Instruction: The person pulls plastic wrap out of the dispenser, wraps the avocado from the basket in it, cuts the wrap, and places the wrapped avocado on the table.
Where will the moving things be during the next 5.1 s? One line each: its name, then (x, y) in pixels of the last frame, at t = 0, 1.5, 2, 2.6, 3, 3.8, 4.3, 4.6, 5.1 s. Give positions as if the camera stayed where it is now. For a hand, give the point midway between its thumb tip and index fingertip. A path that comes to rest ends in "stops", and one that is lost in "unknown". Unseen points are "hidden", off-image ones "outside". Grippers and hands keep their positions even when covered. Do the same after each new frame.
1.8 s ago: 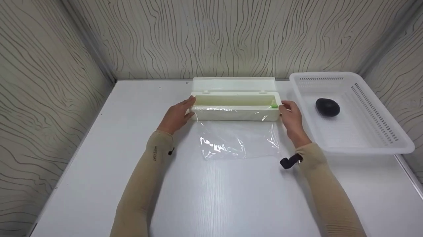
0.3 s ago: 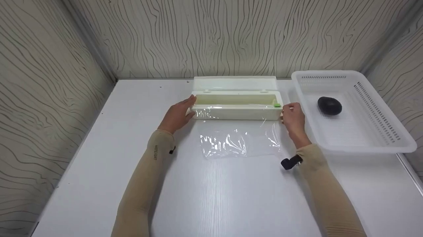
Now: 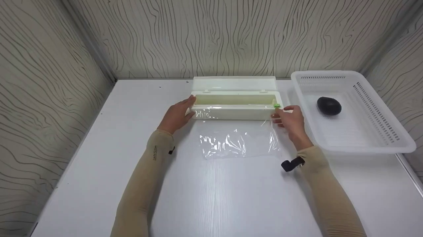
clear plastic wrap sheet: (239, 136) (239, 135) (239, 134) (238, 131) (238, 132) (238, 130) stops
right hand: (286, 114) (281, 109) (278, 111) (281, 111) (275, 117) (280, 116) (278, 115) (277, 117) (273, 113)

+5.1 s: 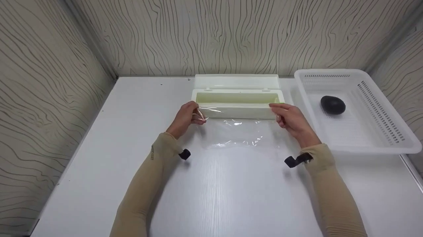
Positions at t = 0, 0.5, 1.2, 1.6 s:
clear plastic wrap sheet: (240, 126) (240, 115) (239, 105) (239, 100)
left hand: (203, 114) (204, 102) (206, 91) (205, 85)
right hand: (276, 112) (277, 104) (277, 94) (281, 87)

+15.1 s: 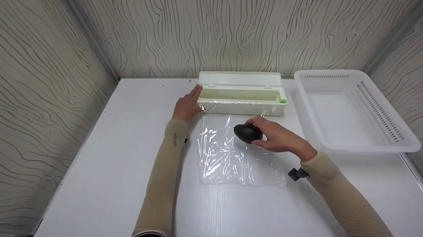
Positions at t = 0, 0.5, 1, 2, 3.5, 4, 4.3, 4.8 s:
dark avocado: (248, 134) (241, 140) (239, 143) stops
left hand: (209, 103) (209, 103) (210, 102) (209, 103) (197, 102) (207, 165) (205, 182) (204, 179)
right hand: (254, 140) (248, 147) (245, 149) (244, 151) (259, 149) (279, 177) (281, 190) (285, 191)

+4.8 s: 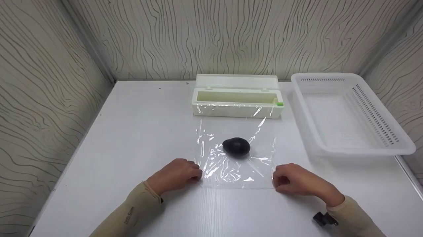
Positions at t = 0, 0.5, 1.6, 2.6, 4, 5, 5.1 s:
clear plastic wrap sheet: (237, 149) (237, 149) (237, 139) (236, 135) stops
left hand: (201, 183) (202, 182) (201, 159) (203, 140) stops
right hand: (283, 194) (282, 193) (285, 161) (278, 139) (272, 149) (242, 148) (242, 148)

